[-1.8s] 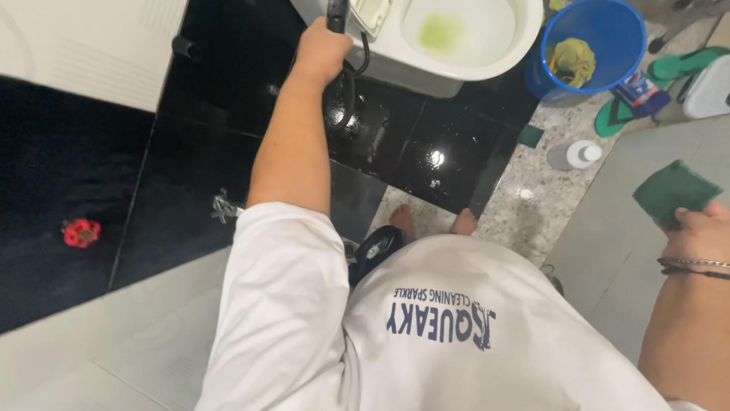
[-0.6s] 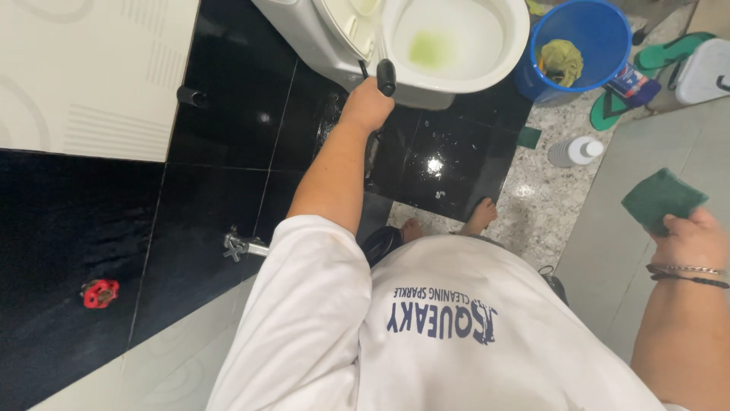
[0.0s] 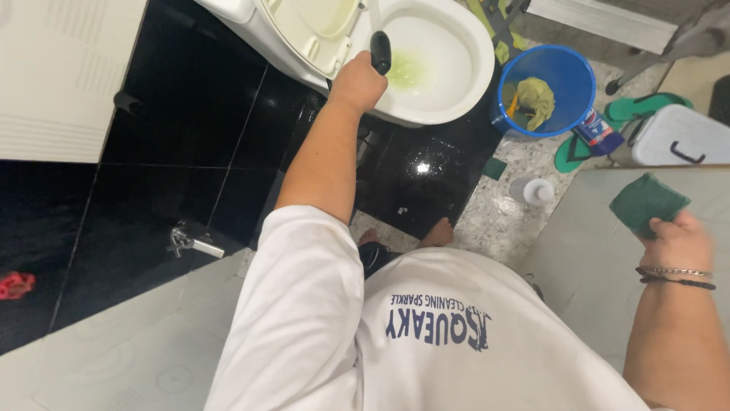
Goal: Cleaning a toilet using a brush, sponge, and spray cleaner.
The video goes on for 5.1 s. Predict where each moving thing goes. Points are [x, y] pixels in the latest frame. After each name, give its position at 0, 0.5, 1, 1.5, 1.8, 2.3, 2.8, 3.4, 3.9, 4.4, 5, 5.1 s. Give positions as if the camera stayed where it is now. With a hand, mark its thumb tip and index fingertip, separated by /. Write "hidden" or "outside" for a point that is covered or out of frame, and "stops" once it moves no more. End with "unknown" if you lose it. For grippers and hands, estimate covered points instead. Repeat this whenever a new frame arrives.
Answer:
black handheld bidet sprayer: [380, 51] [361, 15] outside outside outside outside outside outside [319, 87] [354, 105] [391, 124] [397, 124]
green scouring pad: [648, 205] [656, 180] [663, 209] [598, 224] [567, 236] [580, 233] [589, 250] [649, 211] [636, 197] [641, 208] [634, 230] [629, 237]
left hand: [374, 78]/[369, 63] [361, 40]/[355, 29] outside outside outside outside outside outside/[302, 5] [324, 97]/[320, 95] [353, 90]/[348, 90] [385, 144]/[381, 136] [391, 143]/[388, 138]
right hand: [654, 221]/[655, 197] [664, 192]/[665, 170] [663, 226]/[670, 204] [588, 241]/[604, 224] [562, 250]/[582, 234] [574, 249]/[604, 232] [588, 266]/[608, 254] [649, 229]/[659, 207] [646, 209]/[643, 191] [653, 218]/[647, 202] [643, 243]/[643, 230] [637, 250]/[637, 234]

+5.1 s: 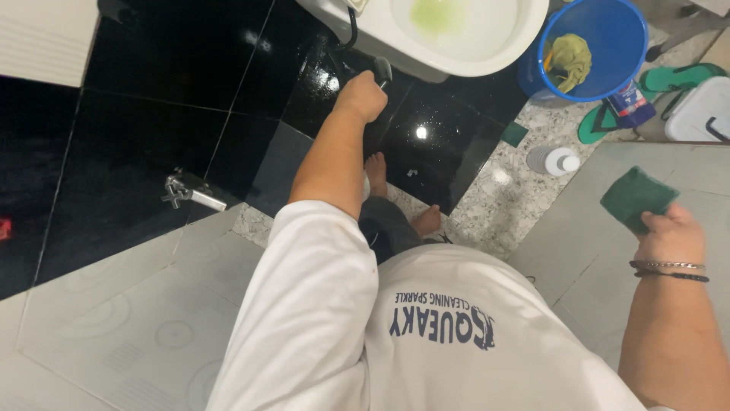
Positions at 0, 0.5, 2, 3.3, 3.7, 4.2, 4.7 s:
black handheld bidet sprayer: [382, 71] [409, 80] [551, 41] [542, 102] [476, 85] [431, 65] [429, 69]
green scouring pad: [639, 200] [619, 224] outside [729, 191] [679, 170] [521, 100] [461, 59]
left hand: [375, 95]/[373, 88] [402, 94]/[396, 86] [530, 55]/[531, 47] [526, 111]/[527, 107] [466, 99]/[464, 98] [419, 82]/[416, 73] [422, 79]/[414, 75]
right hand: [646, 214]/[648, 196] [625, 243]/[628, 222] outside outside [686, 185]/[690, 167] [525, 108]/[522, 100] [445, 86]/[447, 60]

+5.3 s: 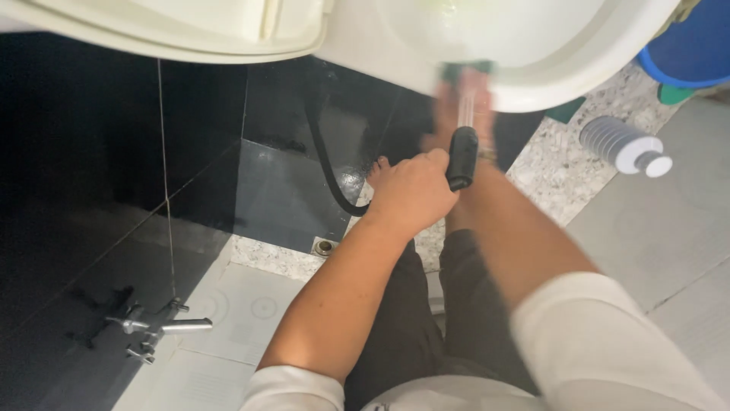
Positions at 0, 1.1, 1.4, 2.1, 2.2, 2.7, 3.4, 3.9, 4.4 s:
black handheld bidet sprayer: [462, 158] [498, 136] [505, 144] [515, 95] [510, 82] [487, 52] [438, 58] [492, 140] [364, 187]
green scouring pad: [467, 75] [512, 85] [546, 59] outside outside outside outside [526, 89] hidden
left hand: [460, 183]/[436, 173] [490, 162]/[473, 148] [495, 164]/[483, 155] [508, 125]/[496, 118] [507, 119]/[495, 111] [489, 92]/[475, 88] [452, 87]/[441, 84] [490, 176]/[490, 165] [367, 205]/[360, 195]
right hand: [455, 115]/[468, 82] [457, 108]/[510, 69] [478, 95]/[532, 45] [494, 67]/[492, 9] [518, 57]/[511, 10] outside outside [539, 130]/[523, 90] [392, 186]/[392, 139]

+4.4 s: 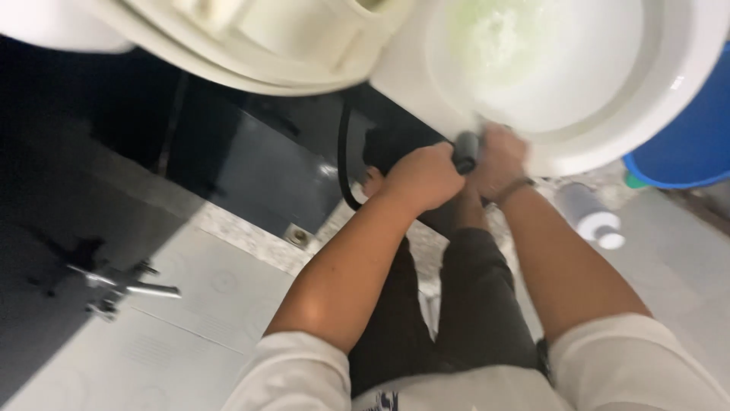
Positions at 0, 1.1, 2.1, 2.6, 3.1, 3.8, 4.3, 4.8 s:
black handheld bidet sprayer: [465, 152] [347, 130] [429, 59] [443, 42] [449, 36] [463, 65] [436, 51] [387, 19]
green scouring pad: hidden [315, 63] outside outside outside outside outside outside
left hand: [467, 171]/[451, 161] [344, 154]/[331, 135] [426, 88]/[416, 75] [440, 75]/[430, 62] [445, 60]/[431, 51] [454, 91]/[447, 81] [429, 88]/[419, 73] [383, 60]/[368, 45]
right hand: [463, 166]/[479, 115] [369, 125]/[364, 65] outside outside [448, 40]/outside [509, 76]/[560, 13] [485, 9]/outside unknown

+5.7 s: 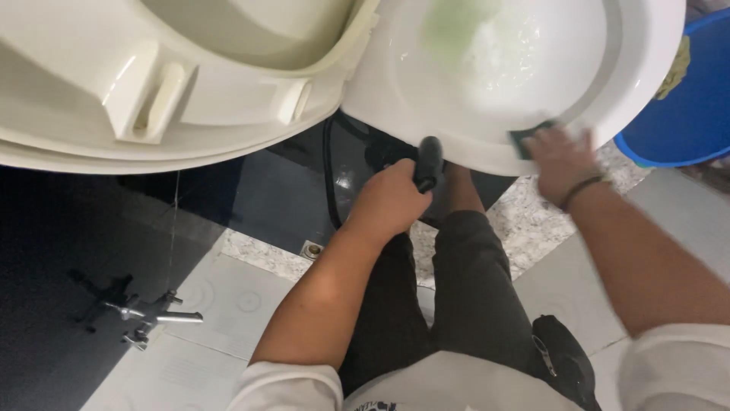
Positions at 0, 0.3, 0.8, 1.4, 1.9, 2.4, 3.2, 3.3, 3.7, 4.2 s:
black handheld bidet sprayer: [428, 163] [505, 203] [545, 220] [517, 217] [525, 191] [442, 147] [458, 143] [477, 148] [497, 205] [434, 311]
green scouring pad: [534, 139] [647, 75] [618, 198] [556, 90] [556, 90] [513, 7] [580, 27] [563, 54] [506, 145] [423, 269]
left hand: [428, 190]/[411, 183] [492, 230]/[481, 216] [533, 246]/[520, 227] [512, 248]/[494, 232] [524, 224]/[509, 205] [456, 169]/[440, 143] [468, 165]/[453, 144] [481, 174]/[468, 157] [498, 234]/[479, 217] [434, 338]/[419, 310]
right hand: [545, 168]/[527, 133] [683, 128]/[631, 80] [575, 194]/[565, 162] [533, 153]/[533, 127] [521, 128]/[516, 123] [532, 21]/[516, 1] [581, 77]/[582, 69] [570, 83]/[573, 77] [517, 135]/[515, 123] [459, 194]/[448, 187]

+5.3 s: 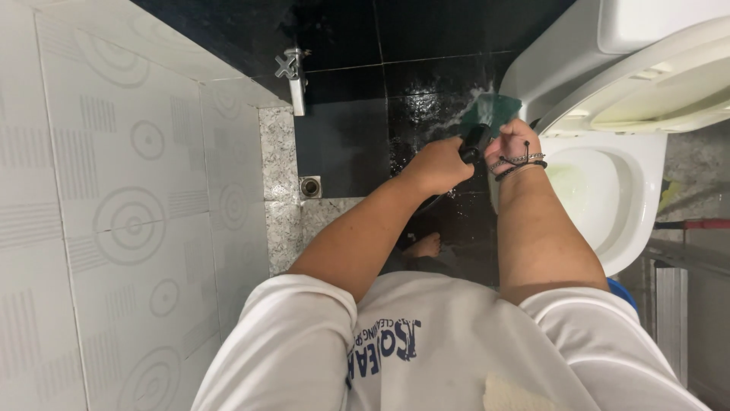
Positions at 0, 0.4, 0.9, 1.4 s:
right hand: [506, 123]/[500, 127] [498, 133]/[495, 124] [492, 122]/[488, 119] [493, 128]/[494, 119]

